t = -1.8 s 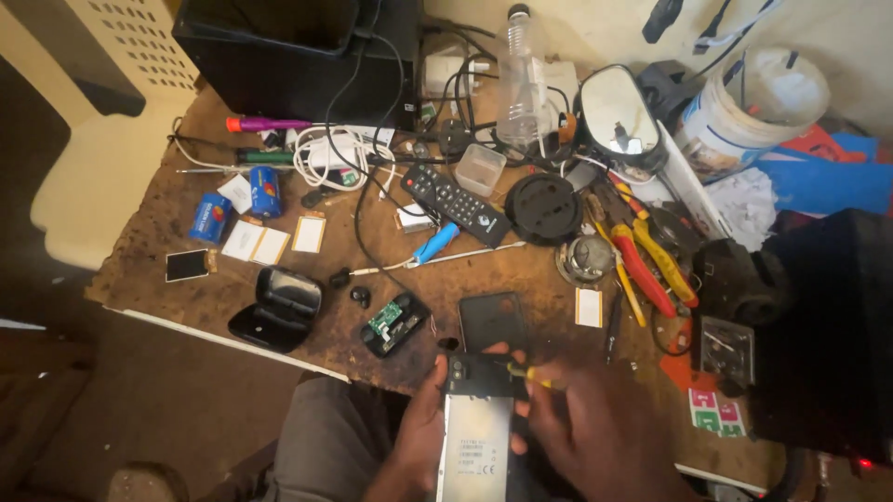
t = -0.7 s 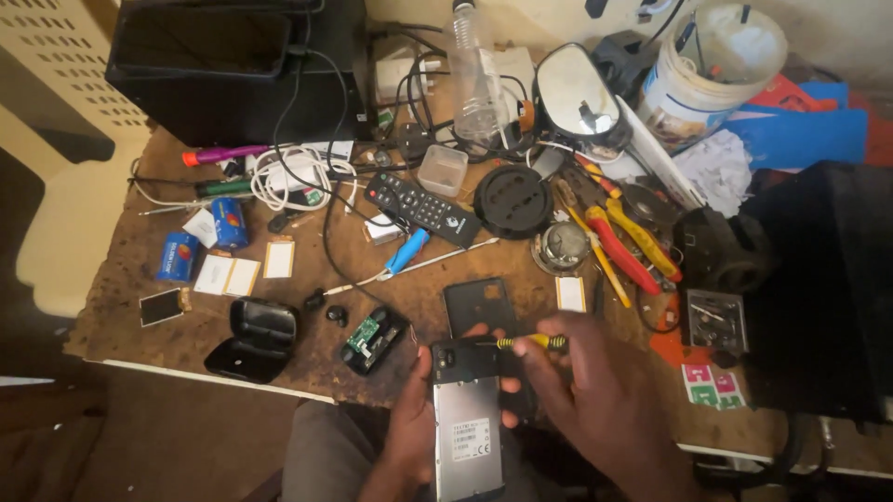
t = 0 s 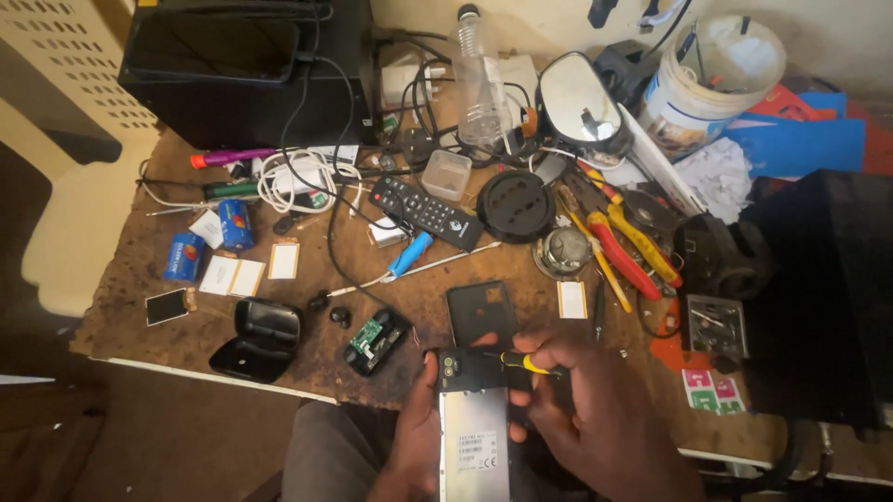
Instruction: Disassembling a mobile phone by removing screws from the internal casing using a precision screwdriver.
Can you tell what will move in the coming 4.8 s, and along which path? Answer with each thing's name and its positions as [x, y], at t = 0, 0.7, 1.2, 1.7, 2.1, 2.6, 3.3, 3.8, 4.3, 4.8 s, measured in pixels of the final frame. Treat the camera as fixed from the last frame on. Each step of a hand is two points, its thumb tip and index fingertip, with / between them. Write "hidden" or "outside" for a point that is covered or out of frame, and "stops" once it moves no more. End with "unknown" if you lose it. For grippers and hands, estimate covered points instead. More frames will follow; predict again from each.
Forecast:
smartphone with exposed silver back: [472, 424] [471, 429] [469, 428] [473, 432] [476, 436] stops
yellow and black precision screwdriver: [532, 364] [539, 371] [563, 371] [567, 387] [573, 386] [566, 372] [532, 381] [535, 382] [537, 371] [548, 374]
left hand: [432, 355]/[493, 341] [429, 360]/[490, 344] [428, 363]/[487, 344] [431, 365]/[494, 350] [433, 368]/[504, 360] [438, 374]/[505, 365] [434, 376]/[509, 376] stops
right hand: [536, 382]/[543, 358] [524, 393]/[544, 367] [572, 393]/[583, 377] [570, 403]/[573, 388] [573, 401]/[575, 378] [567, 380]/[567, 360] [547, 406]/[533, 384] [555, 396]/[546, 386] [553, 389]/[551, 382] [547, 389]/[543, 361]

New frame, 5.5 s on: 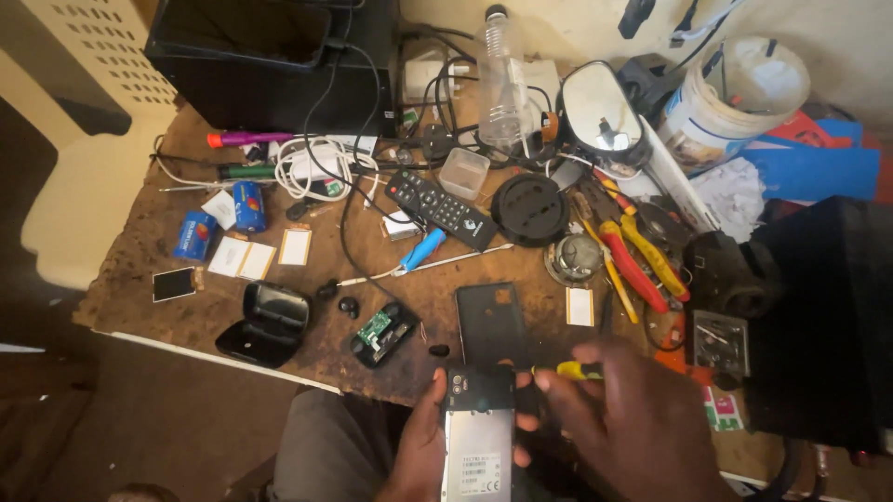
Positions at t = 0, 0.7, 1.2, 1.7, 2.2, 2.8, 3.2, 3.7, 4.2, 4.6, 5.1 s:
yellow and black precision screwdriver: [568, 370] [541, 372] [555, 367] [533, 372] [540, 366] [556, 373] [571, 369] [565, 388] [581, 411] [559, 409] [552, 380]
left hand: [439, 372]/[508, 368] [438, 373]/[515, 373] [430, 365]/[509, 367] [422, 366]/[500, 365] [424, 369]/[497, 361] [421, 370]/[491, 362] [422, 370]/[489, 359] [438, 364]/[515, 365] [436, 376]/[508, 368] [440, 377]/[508, 367] [441, 368]/[512, 362]
right hand: [549, 384]/[581, 354] [557, 377]/[553, 379] [545, 380]/[563, 356] [557, 398]/[551, 378] [552, 373]/[562, 369] [549, 384]/[557, 371] [569, 383]/[575, 370] [569, 407]/[579, 383] [581, 421]/[577, 399] [576, 437]/[568, 432] [565, 404]/[562, 379]

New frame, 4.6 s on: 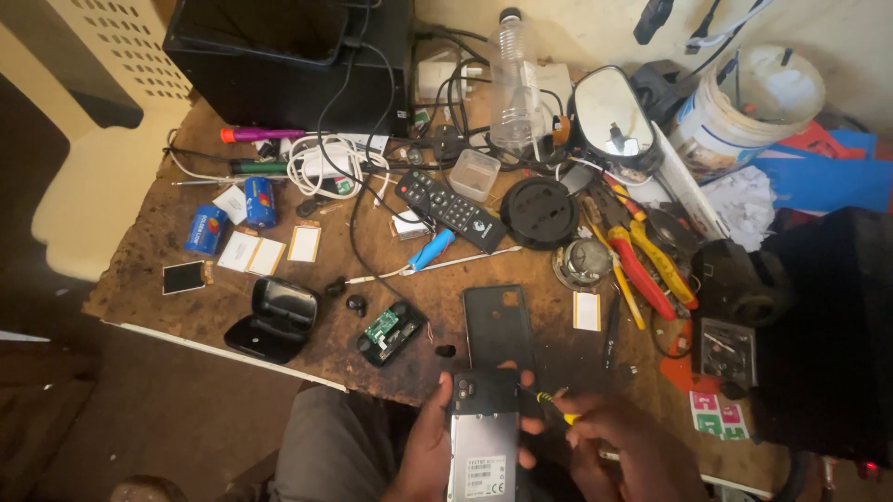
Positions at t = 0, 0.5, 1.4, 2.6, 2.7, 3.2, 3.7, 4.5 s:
smartphone with exposed silver back: [484, 445] [487, 435] [470, 430] [494, 446] [492, 445] [481, 433] stops
yellow and black precision screwdriver: [565, 411] [558, 382] [564, 368] [579, 389] [583, 380] [567, 376] [560, 383] [595, 376]
left hand: [446, 376]/[513, 368] [447, 367]/[518, 363] [431, 359]/[502, 352] [449, 376]/[523, 374] [446, 377]/[518, 372] [435, 363]/[505, 357] stops
right hand: [581, 439]/[574, 435] [571, 406]/[569, 381] [563, 389]/[563, 355] [581, 408]/[572, 366] [568, 387]/[595, 370] [562, 390]/[569, 359] [574, 407]/[568, 386] [593, 397]/[610, 384]

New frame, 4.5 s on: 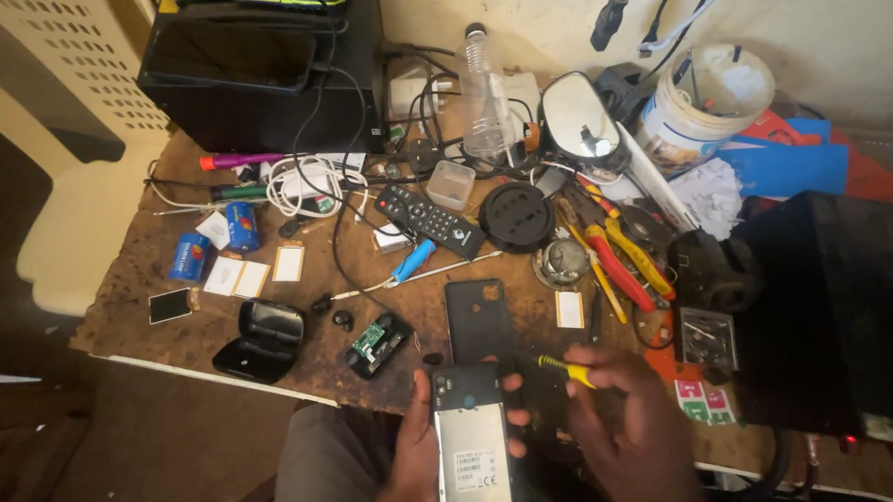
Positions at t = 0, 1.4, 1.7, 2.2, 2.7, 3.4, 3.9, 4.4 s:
smartphone with exposed silver back: [470, 438] [479, 442] [484, 441] [492, 448] [485, 435] [479, 437] stops
yellow and black precision screwdriver: [575, 372] [541, 397] [523, 388] [528, 398] [537, 385] [546, 377] [523, 392] [528, 396]
left hand: [418, 374]/[492, 364] [432, 377]/[508, 373] [437, 374]/[510, 380] [450, 384]/[525, 402] [444, 368]/[518, 385] [435, 371]/[506, 369] [432, 374]/[510, 372] [433, 379]/[506, 376]
right hand: [574, 393]/[589, 379] [540, 405]/[560, 385] [536, 405]/[528, 376] [531, 402]/[533, 400] [531, 396]/[524, 374] [530, 389]/[557, 366] [547, 426]/[533, 399] [534, 408]/[521, 390]

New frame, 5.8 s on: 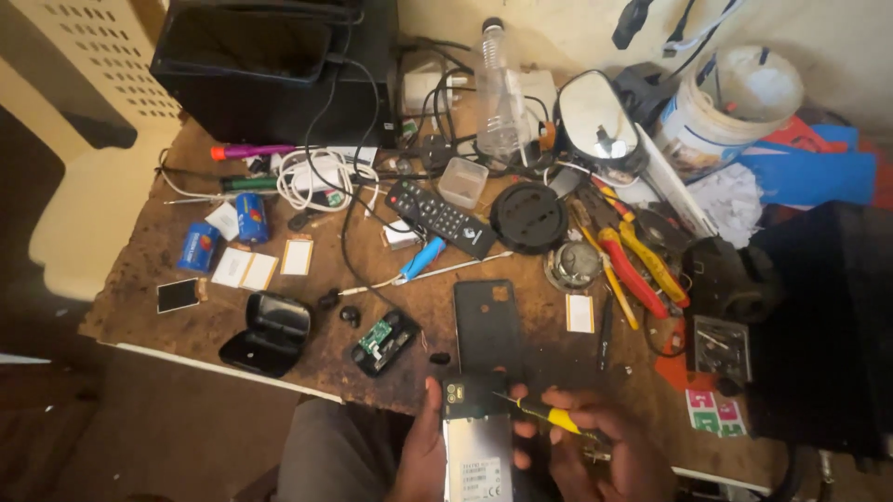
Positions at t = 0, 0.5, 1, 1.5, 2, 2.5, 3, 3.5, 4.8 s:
yellow and black precision screwdriver: [560, 418] [563, 419] [563, 419] [555, 414] [546, 414] [559, 418] [571, 421] [554, 427] [533, 412]
left hand: [429, 381]/[502, 375] [431, 382]/[503, 377] [431, 382]/[503, 377] [435, 382]/[518, 388] [435, 384]/[510, 381] [431, 381]/[509, 382] [428, 385]/[518, 397] [428, 387]/[502, 382] [428, 388]/[519, 406]
right hand: [560, 430]/[569, 418] [566, 428]/[567, 415] [565, 432]/[580, 422] [546, 419]/[565, 413] [545, 428]/[548, 414] [563, 431]/[572, 421] [567, 448]/[580, 415] [548, 458]/[545, 420] [545, 421]/[530, 399]

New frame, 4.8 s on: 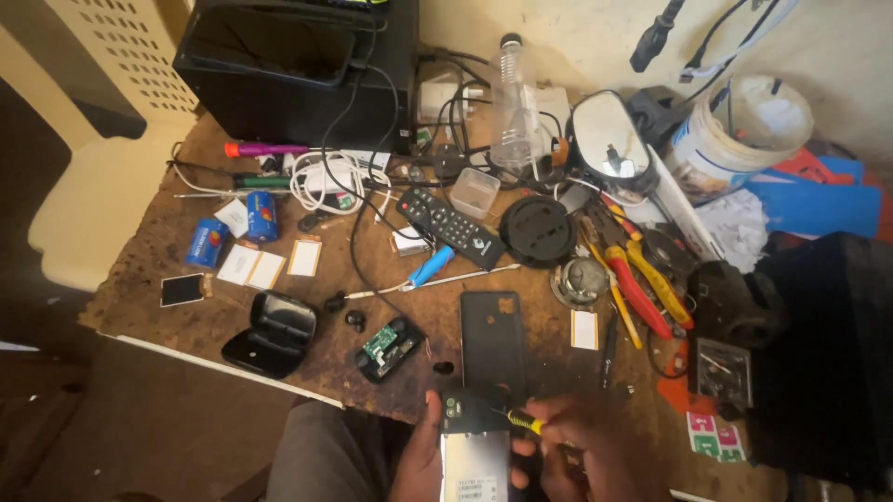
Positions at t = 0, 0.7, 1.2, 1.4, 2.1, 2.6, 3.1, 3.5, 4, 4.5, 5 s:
yellow and black precision screwdriver: [537, 425] [549, 432] [549, 432] [547, 431] [547, 427] [555, 429] [560, 435] [551, 438] [555, 423] [548, 430] [582, 425]
left hand: [431, 396]/[522, 419] [434, 395]/[508, 396] [435, 398]/[508, 398] [433, 395]/[491, 391] [445, 419]/[445, 394] [435, 397]/[479, 391] [434, 398]/[512, 401] [432, 403]/[465, 387] [433, 397]/[458, 379] [435, 400]/[483, 392] [435, 398]/[508, 395]
right hand: [549, 435]/[534, 412] [572, 433]/[549, 415] [572, 435]/[546, 419] [573, 429]/[542, 416] [535, 428]/[541, 442] [538, 428]/[550, 417] [587, 470]/[568, 444] [567, 405]/[552, 394] [533, 417]/[558, 411] [559, 432]/[545, 416] [573, 437]/[578, 414]

